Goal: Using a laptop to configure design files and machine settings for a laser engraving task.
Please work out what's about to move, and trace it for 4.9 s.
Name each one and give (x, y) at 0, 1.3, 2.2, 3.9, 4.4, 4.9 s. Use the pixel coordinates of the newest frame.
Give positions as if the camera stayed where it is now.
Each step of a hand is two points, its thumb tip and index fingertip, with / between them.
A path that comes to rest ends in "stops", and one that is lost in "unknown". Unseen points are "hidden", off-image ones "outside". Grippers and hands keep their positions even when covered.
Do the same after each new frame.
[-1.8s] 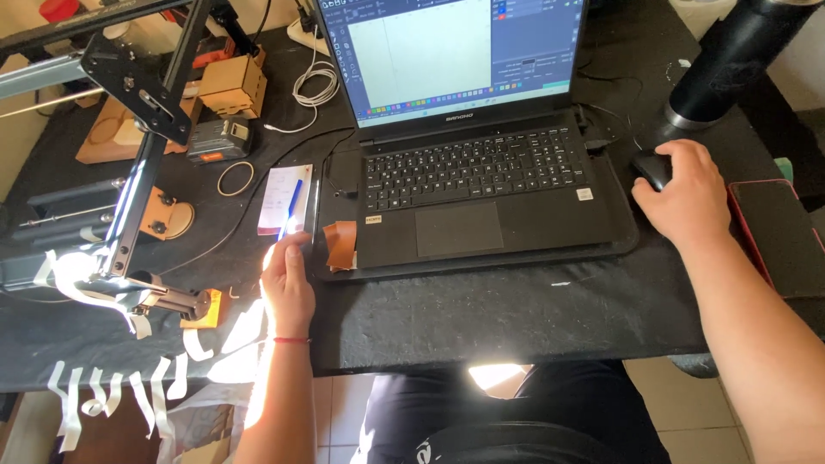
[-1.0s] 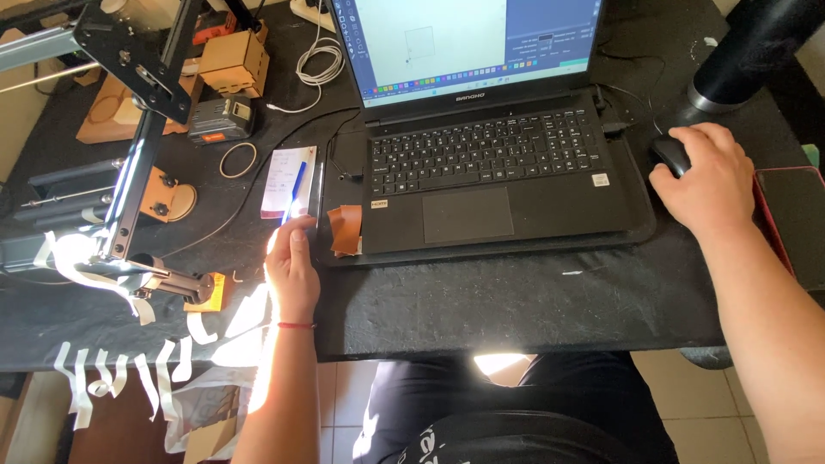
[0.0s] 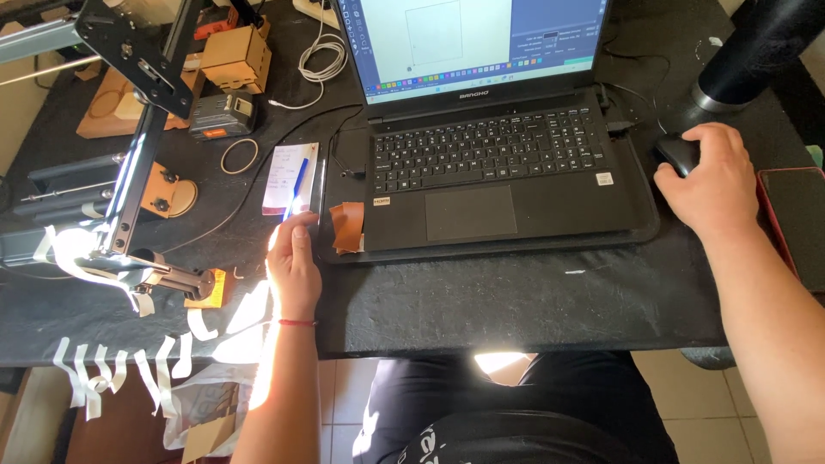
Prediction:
left hand: (296, 228)/(316, 218) (297, 229)/(315, 221) (291, 227)/(312, 216) (286, 232)/(303, 222) (246, 243)/(253, 221) (255, 239)/(269, 219)

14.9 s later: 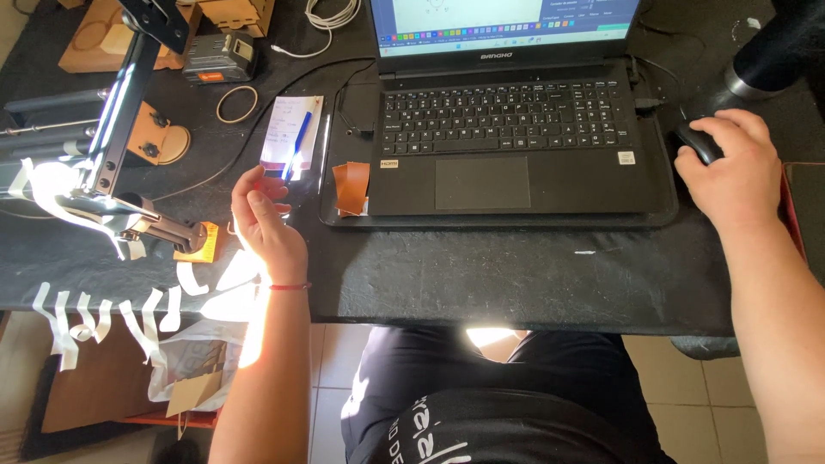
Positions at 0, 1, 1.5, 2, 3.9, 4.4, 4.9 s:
left hand: (248, 194)/(261, 172) (248, 196)/(262, 172) (419, 204)/(403, 165) (462, 171)/(422, 119) (732, 171)/(770, 144) unknown
right hand: (686, 151)/(692, 128) (686, 153)/(691, 128) (690, 154)/(695, 130) (689, 153)/(708, 120) (689, 146)/(704, 123) (686, 146)/(702, 122) (685, 160)/(697, 128)

